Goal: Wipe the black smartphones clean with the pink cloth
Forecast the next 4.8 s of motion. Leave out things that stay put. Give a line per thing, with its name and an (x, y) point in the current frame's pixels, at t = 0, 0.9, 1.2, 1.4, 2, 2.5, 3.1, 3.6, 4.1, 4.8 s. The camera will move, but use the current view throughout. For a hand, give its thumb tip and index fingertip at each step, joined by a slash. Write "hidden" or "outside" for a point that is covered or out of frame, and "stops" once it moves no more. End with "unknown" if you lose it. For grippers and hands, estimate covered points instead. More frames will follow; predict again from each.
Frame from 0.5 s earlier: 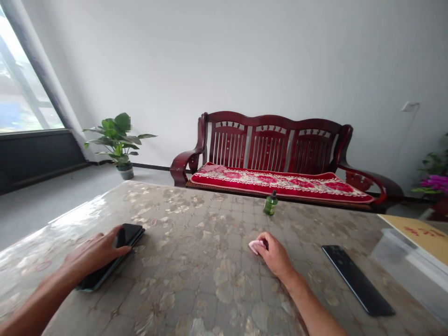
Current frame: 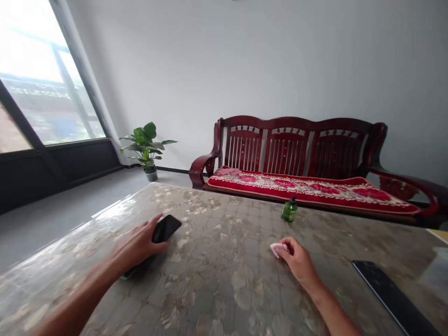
pink cloth: (278, 249) (284, 246) (284, 246) (283, 245) (282, 246) (283, 244) (263, 250) (259, 237) (256, 235) (258, 246)
black smartphone: (154, 240) (250, 249) (250, 248) (250, 249) (251, 252) (255, 262) stops
left hand: (164, 241)/(161, 216) (255, 262)/(254, 240) (258, 259)/(254, 242) (259, 257)/(254, 239) (262, 255)/(256, 237) (239, 290)/(253, 260) (249, 290)/(256, 264) (251, 289)/(260, 274) (253, 288)/(258, 281) (255, 291)/(255, 283)
right hand: (277, 247)/(280, 248) (283, 244)/(285, 243) (284, 245)/(285, 243) (284, 246)/(285, 243) (283, 245)/(284, 242) (285, 246)/(282, 240) (270, 255)/(259, 249) (265, 240)/(256, 241) (261, 238)/(253, 241) (264, 249)/(256, 251)

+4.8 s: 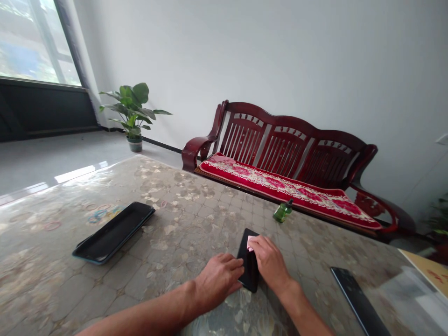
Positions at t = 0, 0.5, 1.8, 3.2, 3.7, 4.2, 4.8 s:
pink cloth: (251, 243) (256, 246) (259, 243) (246, 247) (251, 252) (254, 252) (256, 261)
left hand: (242, 287)/(242, 279) (242, 287)/(242, 279) (242, 285)/(244, 278) (244, 282)/(244, 280) (241, 282)/(243, 280) (241, 281)/(244, 279) (243, 275)/(243, 279)
right hand: (256, 247)/(248, 248) (261, 251)/(252, 251) (265, 248)/(257, 250) (251, 250)/(244, 254) (256, 256)/(248, 260) (259, 254)/(252, 260) (261, 266)/(253, 271)

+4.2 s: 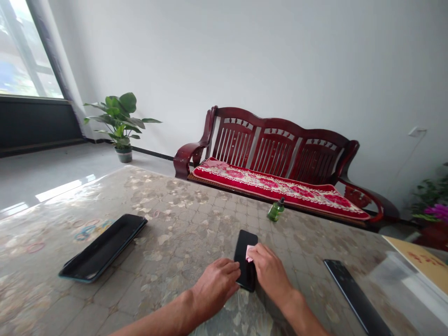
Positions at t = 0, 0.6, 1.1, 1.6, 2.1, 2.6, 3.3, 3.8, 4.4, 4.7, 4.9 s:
pink cloth: (250, 253) (251, 261) (253, 262) (254, 255) (253, 255) (246, 245) (249, 232) (251, 227) (254, 232) (254, 244) (259, 232)
black smartphone: (245, 259) (246, 258) (243, 259) (246, 260) (242, 252) (243, 249) (249, 251) stops
left hand: (238, 284)/(241, 281) (239, 277)/(240, 281) (231, 244)/(256, 241) (228, 251)/(248, 237) (230, 266)/(230, 245) (239, 275)/(231, 257) (239, 267)/(245, 267) stops
right hand: (255, 255)/(248, 261) (257, 266)/(249, 272) (256, 264)/(251, 272) (257, 258)/(252, 264) (255, 258)/(249, 263) (249, 248)/(242, 252) (252, 235)/(246, 239) (254, 229)/(248, 233) (256, 233)/(251, 239) (258, 246)/(251, 249) (262, 234)/(256, 240)

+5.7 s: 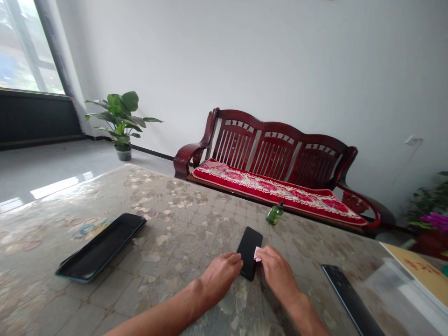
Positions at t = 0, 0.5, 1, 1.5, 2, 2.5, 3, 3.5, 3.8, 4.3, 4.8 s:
pink cloth: (258, 254) (248, 233) (252, 239) (253, 249) (262, 243) (266, 238) (244, 235) (254, 229) (241, 230) (263, 230) (266, 238)
black smartphone: (249, 252) (247, 253) (247, 252) (248, 252) (248, 247) (239, 246) (234, 242) (234, 240) (230, 243) (237, 241) (241, 242)
left hand: (238, 269)/(242, 270) (238, 269)/(242, 271) (237, 270)/(242, 272) (246, 279)/(243, 266) (249, 272)/(248, 253) (228, 251)/(231, 250) (226, 245)/(229, 245) (223, 244)/(224, 244) (222, 245)/(222, 245) (222, 245)/(223, 243) (227, 246)/(230, 244)
right hand: (263, 256)/(254, 260) (251, 234)/(245, 238) (256, 241)/(250, 247) (259, 253)/(249, 253) (266, 247)/(260, 241) (270, 244)/(265, 238) (247, 239)/(239, 240) (258, 232)/(251, 233) (244, 233)/(237, 235) (264, 231)/(259, 229) (267, 236)/(261, 235)

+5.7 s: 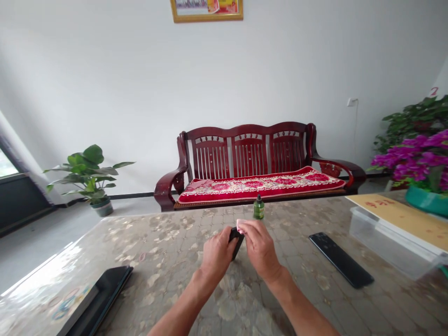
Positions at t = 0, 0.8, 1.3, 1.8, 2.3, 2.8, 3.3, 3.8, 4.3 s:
pink cloth: (240, 226) (241, 225) (243, 224) (220, 240) (220, 250) (231, 246) (232, 246) (235, 242) (235, 242)
black smartphone: (235, 243) (229, 243) (234, 245) (221, 254) (213, 263) (217, 264) (218, 263) (219, 263) (232, 252)
left hand: (233, 239)/(233, 238) (224, 243)/(224, 241) (229, 243)/(229, 240) (218, 253)/(219, 253) (206, 267)/(207, 265) (206, 271)/(208, 271) (206, 272)/(209, 271) (205, 274)/(207, 270) (229, 253)/(229, 254)
right hand: (245, 231)/(236, 227) (247, 228)/(240, 225) (246, 225)/(243, 223) (227, 245)/(217, 241) (225, 255)/(216, 254) (235, 251)/(226, 250) (236, 251)/(227, 249) (242, 245)/(232, 244) (241, 245)/(233, 244)

